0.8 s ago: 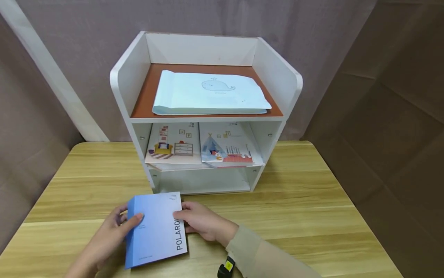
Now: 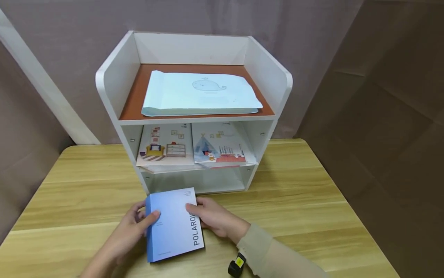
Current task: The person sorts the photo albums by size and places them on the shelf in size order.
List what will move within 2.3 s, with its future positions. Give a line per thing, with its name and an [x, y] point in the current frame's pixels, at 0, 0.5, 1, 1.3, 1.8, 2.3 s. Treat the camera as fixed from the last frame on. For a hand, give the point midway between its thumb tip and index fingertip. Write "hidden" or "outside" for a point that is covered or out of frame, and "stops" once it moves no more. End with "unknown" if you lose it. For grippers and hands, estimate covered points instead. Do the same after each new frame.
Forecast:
blue Polaroid photo album: [175, 225] [186, 203] [187, 201] [186, 198] [177, 190] [174, 185]
left hand: [164, 205] [176, 211] [178, 214] [177, 212] [171, 201] [170, 198]
right hand: [192, 203] [206, 189] [205, 192] [201, 196] [198, 205] [197, 201]

